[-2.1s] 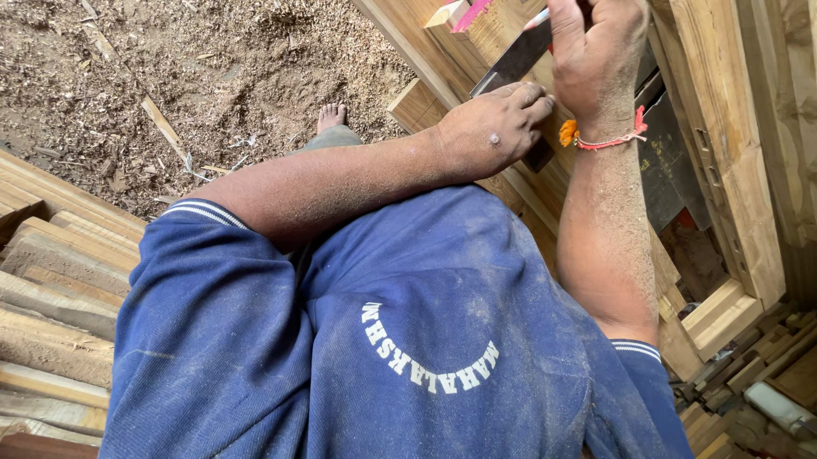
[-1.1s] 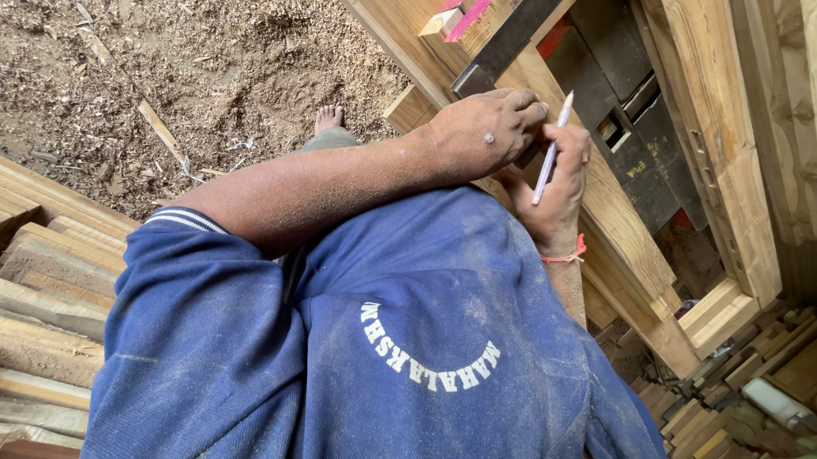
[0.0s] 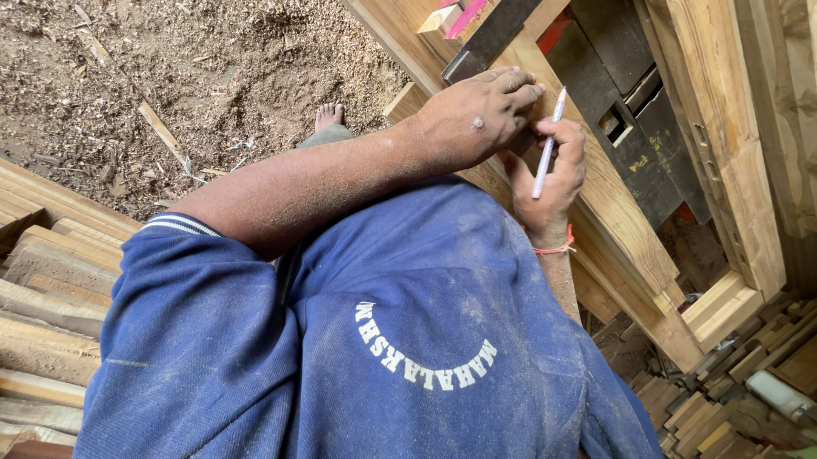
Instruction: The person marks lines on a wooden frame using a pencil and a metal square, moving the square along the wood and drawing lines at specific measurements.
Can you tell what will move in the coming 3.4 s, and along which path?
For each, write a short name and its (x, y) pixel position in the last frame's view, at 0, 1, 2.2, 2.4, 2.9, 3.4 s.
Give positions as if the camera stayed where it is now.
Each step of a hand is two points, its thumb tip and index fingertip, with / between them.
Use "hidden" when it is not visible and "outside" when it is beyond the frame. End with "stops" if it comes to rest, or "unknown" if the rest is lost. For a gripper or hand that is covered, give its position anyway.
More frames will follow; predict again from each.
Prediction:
pink and white pencil: (550, 142) hidden (566, 172) (577, 182) (570, 176) (572, 178)
metal try square: (483, 47) (482, 59) (493, 78) (509, 85) (497, 88) (495, 91)
left hand: (515, 132)/(527, 113) (510, 134)/(515, 123) (532, 146)/(531, 124) (533, 163)/(537, 141) (530, 169)/(538, 150) (529, 171)/(541, 147)

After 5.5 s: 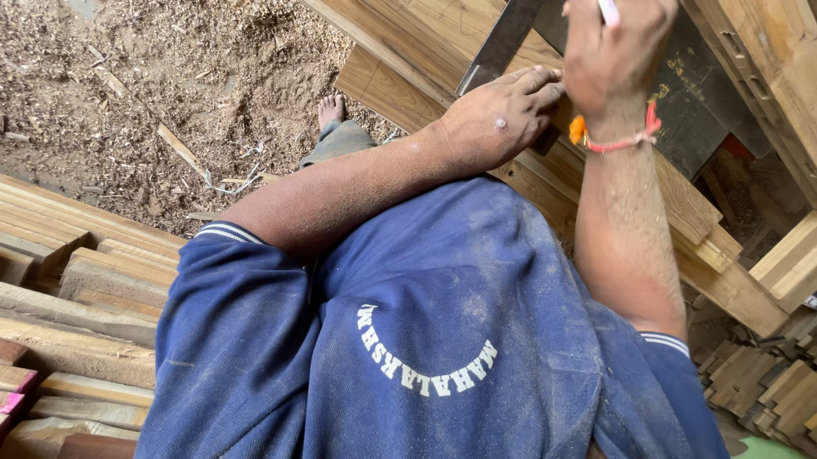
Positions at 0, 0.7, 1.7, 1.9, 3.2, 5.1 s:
pink and white pencil: (608, 9) (591, 128) (589, 122) (589, 123) hidden hidden
left hand: (548, 122)/(562, 86) (549, 126)/(549, 95) (544, 136)/(554, 106) (547, 133)/(555, 106) (548, 126)/(564, 91) (545, 122)/(561, 92)
right hand: outside/(575, 10) (538, 153)/(573, 125) (531, 148)/(570, 129) (532, 148)/(570, 128) unknown

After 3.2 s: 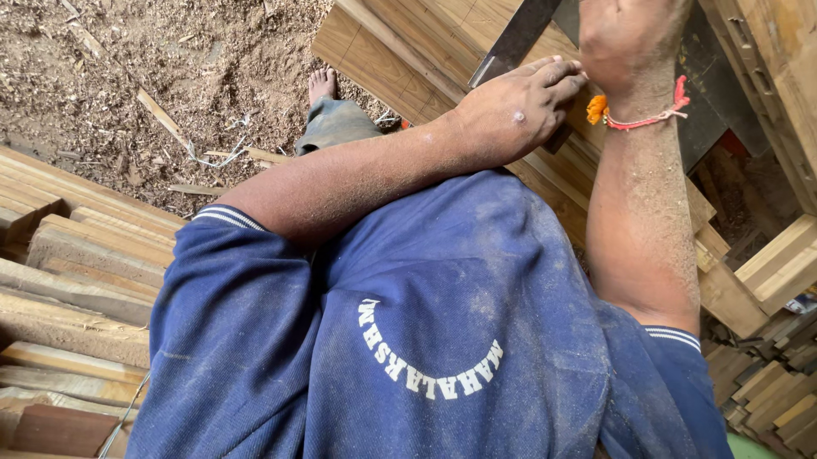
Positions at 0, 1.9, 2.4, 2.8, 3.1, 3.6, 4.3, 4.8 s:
pink and white pencil: hidden hidden (599, 116) (611, 124) (616, 116) (604, 104) (607, 97) (561, 69)
metal try square: (506, 52) (502, 49) (508, 45) (522, 54) (519, 58) (502, 43) stops
left hand: (559, 120)/(577, 84) (555, 116)/(574, 85) (548, 129)/(550, 101) (569, 124)/(571, 92) (570, 129)/(577, 97) (559, 108)/(567, 72) (560, 106)/(571, 64) (550, 108)/(564, 82)

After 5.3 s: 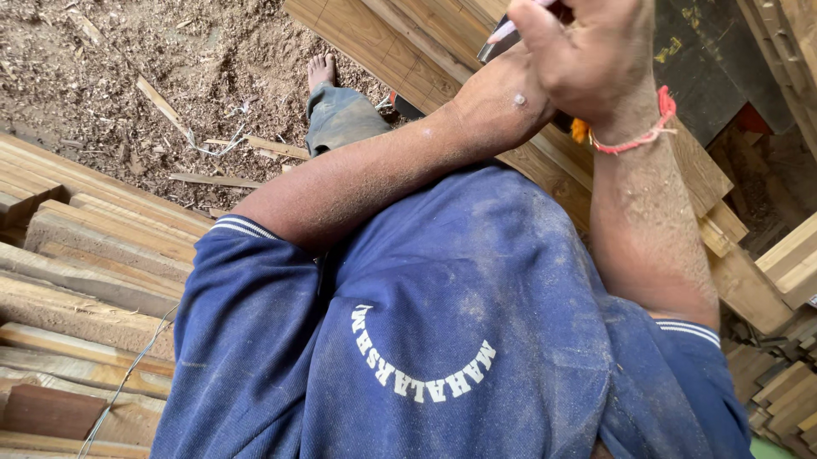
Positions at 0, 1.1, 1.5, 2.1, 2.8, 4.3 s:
pink and white pencil: (513, 24) (578, 79) (654, 70) (621, 77) (594, 78) (622, 96)
metal try square: (503, 40) (483, 14) (515, 16) (498, 15) (499, 18) (524, 45)
left hand: (557, 90)/(562, 70) (535, 75)/(540, 44) (554, 91)/(565, 48) (543, 86)/(551, 47) (552, 87)/(551, 60) (583, 117)/(591, 78)
right hand: (561, 7)/(547, 18) (530, 121)/(563, 85) (575, 123)/(624, 75) (547, 128)/(598, 77) (543, 129)/(574, 105) (574, 142)/(602, 120)

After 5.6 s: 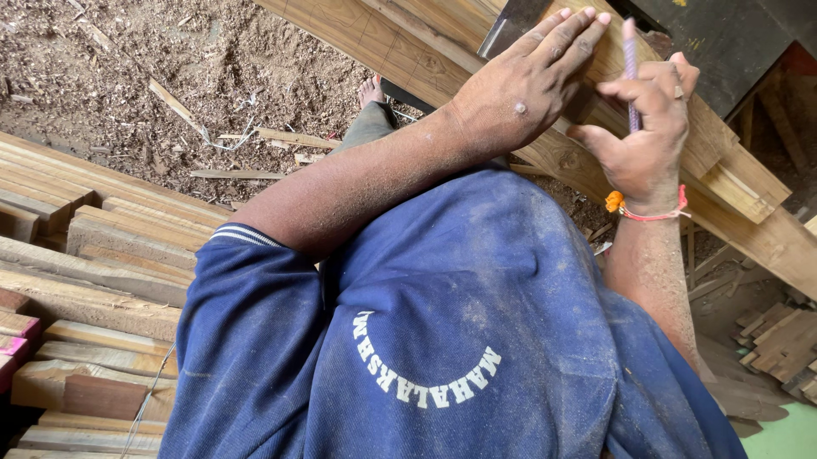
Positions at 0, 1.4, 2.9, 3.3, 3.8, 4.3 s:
pink and white pencil: (632, 74) hidden (666, 70) (663, 66) (664, 67) (730, 32)
metal try square: (512, 24) (522, 8) (539, 32) stops
left hand: (573, 93)/(583, 41) (567, 87)/(576, 57) (607, 110)/(626, 62) (609, 108)/(631, 58) (606, 107)/(631, 60) (608, 103)/(626, 51)

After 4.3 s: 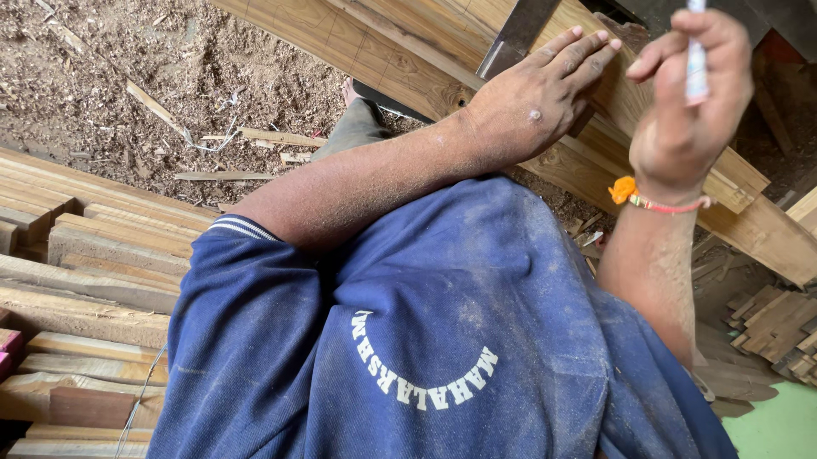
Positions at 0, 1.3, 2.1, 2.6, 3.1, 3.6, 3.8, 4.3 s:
pink and white pencil: (697, 45) hidden (618, 79) (655, 36) outside (630, 19) (663, 28) (599, 77)
metal try square: (513, 41) (514, 33) (517, 35) (518, 35) (521, 36) (518, 37) (519, 32) (498, 26)
left hand: (586, 110)/(602, 60) (583, 105)/(599, 60) (576, 118)/(605, 60) (585, 107)/(598, 60) (583, 105)/(593, 71) (583, 104)/(598, 58) (583, 108)/(600, 57) (564, 95)/(578, 45)

